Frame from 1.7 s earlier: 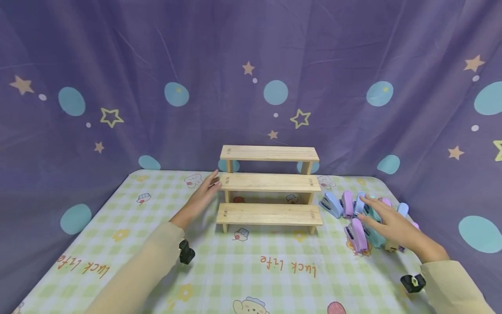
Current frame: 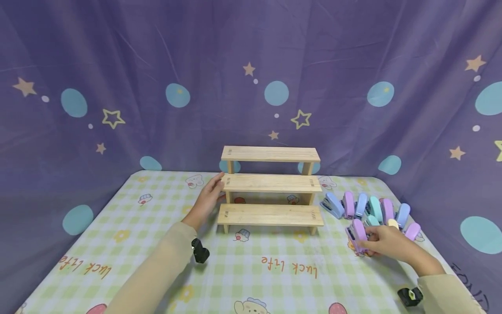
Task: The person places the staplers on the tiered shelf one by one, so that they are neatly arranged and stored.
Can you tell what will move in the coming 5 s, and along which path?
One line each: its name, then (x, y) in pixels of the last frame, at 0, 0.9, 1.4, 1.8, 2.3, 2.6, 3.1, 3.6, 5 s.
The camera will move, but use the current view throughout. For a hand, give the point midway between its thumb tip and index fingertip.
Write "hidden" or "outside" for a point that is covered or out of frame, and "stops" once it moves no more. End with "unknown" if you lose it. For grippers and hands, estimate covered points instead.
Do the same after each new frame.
purple stapler: (358, 235) (355, 227) (346, 208) (326, 189) (287, 169) (269, 157) (252, 144) (248, 144) (248, 143)
right hand: (355, 245) (355, 233) (343, 217) (322, 198) (282, 176) (263, 165) (245, 151) (241, 149) (282, 159)

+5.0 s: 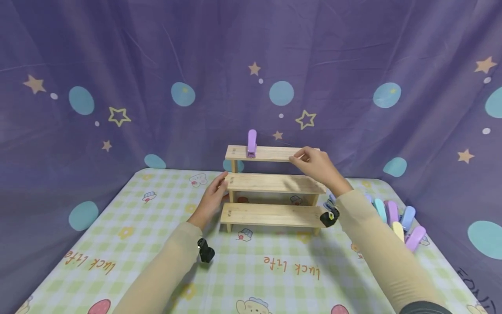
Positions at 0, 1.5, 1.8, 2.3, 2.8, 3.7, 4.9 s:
teal stapler: (379, 236) (379, 236) (378, 236) (376, 237) (372, 234) (327, 174) (277, 144)
right hand: (286, 159) (375, 224) (373, 231) (371, 244) (368, 238) (323, 180) (270, 148)

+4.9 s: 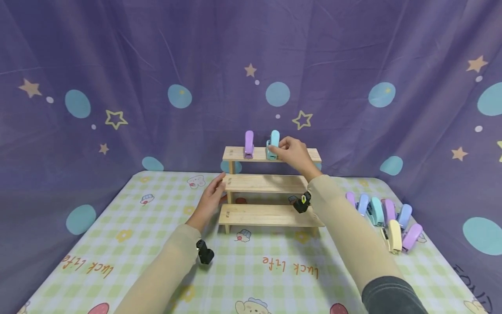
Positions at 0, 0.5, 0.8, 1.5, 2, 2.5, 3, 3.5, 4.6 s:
right hand: (267, 149) (265, 148) (266, 148) (281, 151) (313, 166) (353, 188) (386, 213) (390, 227) (385, 242)

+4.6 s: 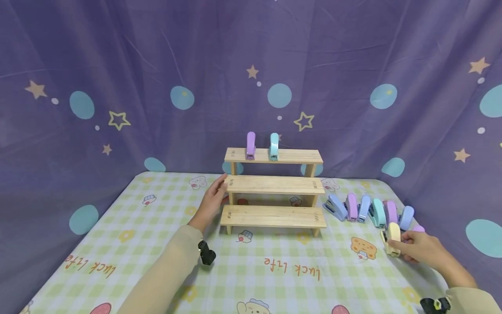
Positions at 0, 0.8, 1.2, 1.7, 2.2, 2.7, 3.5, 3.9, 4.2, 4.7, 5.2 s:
pale yellow stapler: (392, 239) (376, 206) (355, 181) (329, 160) (305, 147) (299, 146) stops
right hand: (387, 244) (371, 211) (351, 187) (322, 165) (299, 153) (293, 149) (293, 147) (304, 152) (316, 162) (327, 182) (331, 199)

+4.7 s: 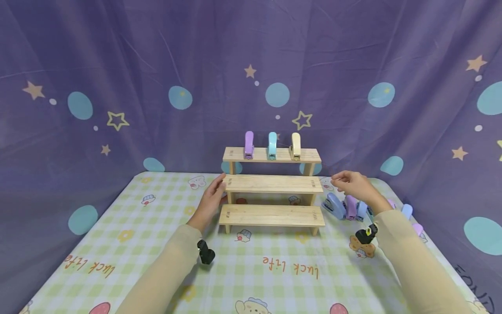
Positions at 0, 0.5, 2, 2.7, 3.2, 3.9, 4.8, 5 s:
blue stapler: (334, 206) (334, 206) (336, 210) (334, 188) (308, 182) (259, 178) (236, 175) (236, 175)
right hand: (325, 181) (330, 198) (332, 212) (330, 189) (303, 185) (256, 183) (230, 179) (229, 179)

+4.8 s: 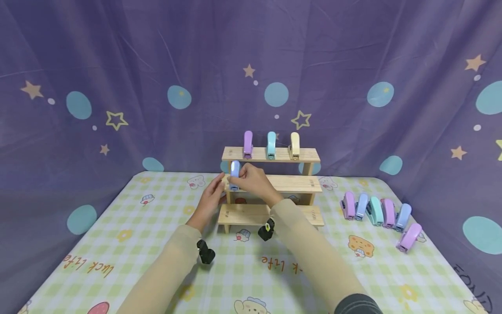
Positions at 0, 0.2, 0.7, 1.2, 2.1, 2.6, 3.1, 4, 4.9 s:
right hand: (229, 179) (228, 178) (228, 177) (236, 178) (286, 183) (314, 184) (336, 191) (344, 201) (341, 210)

